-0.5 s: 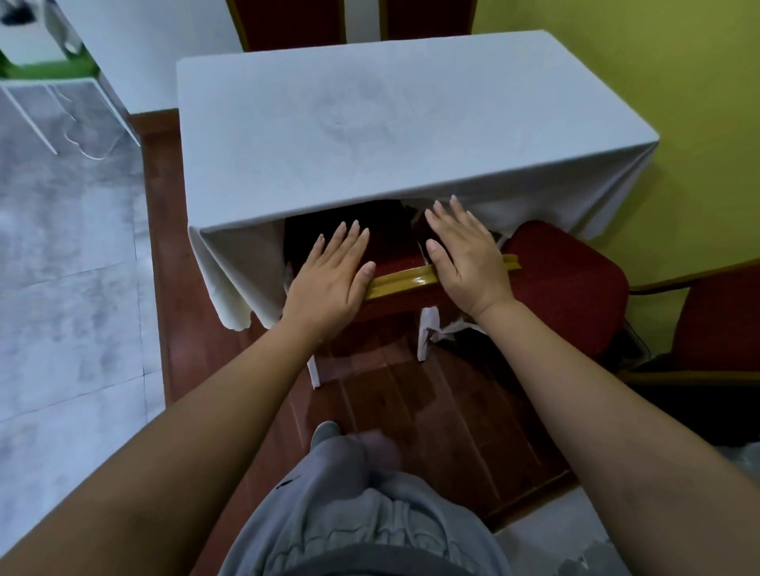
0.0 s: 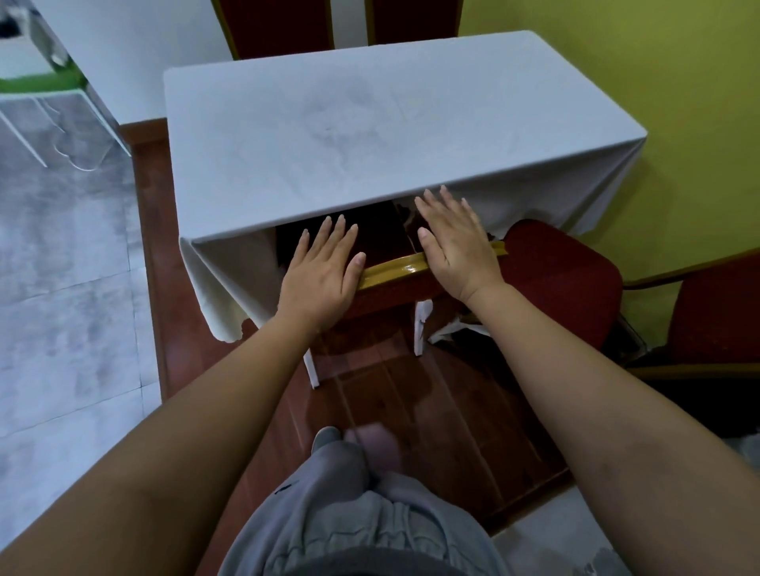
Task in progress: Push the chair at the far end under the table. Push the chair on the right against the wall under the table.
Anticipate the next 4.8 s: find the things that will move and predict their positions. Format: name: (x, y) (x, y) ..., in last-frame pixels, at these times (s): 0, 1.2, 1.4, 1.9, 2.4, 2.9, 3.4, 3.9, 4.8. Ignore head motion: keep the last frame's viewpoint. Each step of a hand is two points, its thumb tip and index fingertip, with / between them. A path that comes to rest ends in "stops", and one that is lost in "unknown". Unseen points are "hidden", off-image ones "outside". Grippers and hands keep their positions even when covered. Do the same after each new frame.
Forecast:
red padded chair with gold frame: (389, 273) (341, 275) stops
red padded chair with gold frame: (612, 306) (612, 306) (612, 306) (612, 306) (613, 315) (607, 322) (607, 318) (584, 293) (531, 260)
left hand: (359, 253)/(350, 223) (591, 298)/(590, 262) (622, 286)/(621, 257) (717, 263)/(718, 233) outside outside outside outside (638, 270)/(653, 230)
right hand: (424, 225)/(423, 198) (656, 325)/(685, 301) (700, 319)/(734, 301) outside outside outside outside outside (738, 198)/(727, 186)

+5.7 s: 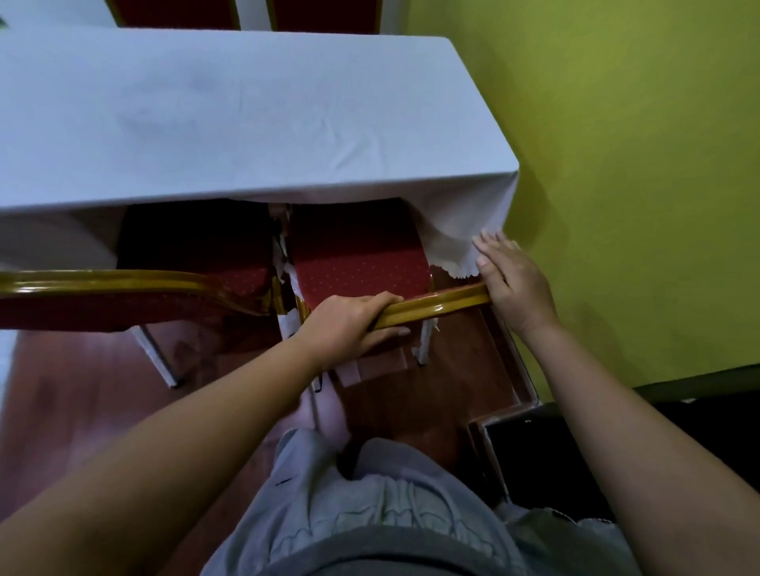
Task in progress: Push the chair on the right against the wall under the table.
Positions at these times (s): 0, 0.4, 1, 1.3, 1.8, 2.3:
red padded chair with gold frame: (386, 291) (368, 292) (367, 285) (366, 265) (370, 253) (369, 253)
left hand: (406, 331)/(401, 295) (357, 332)/(348, 292) (350, 264)/(344, 240) (348, 243)/(344, 220) (356, 225)/(352, 202) (356, 213)/(344, 184)
right hand: (481, 255)/(474, 236) (437, 261)/(433, 236) (447, 256)/(440, 230) (444, 234)/(438, 210) (451, 215)/(439, 187) (428, 196)/(430, 173)

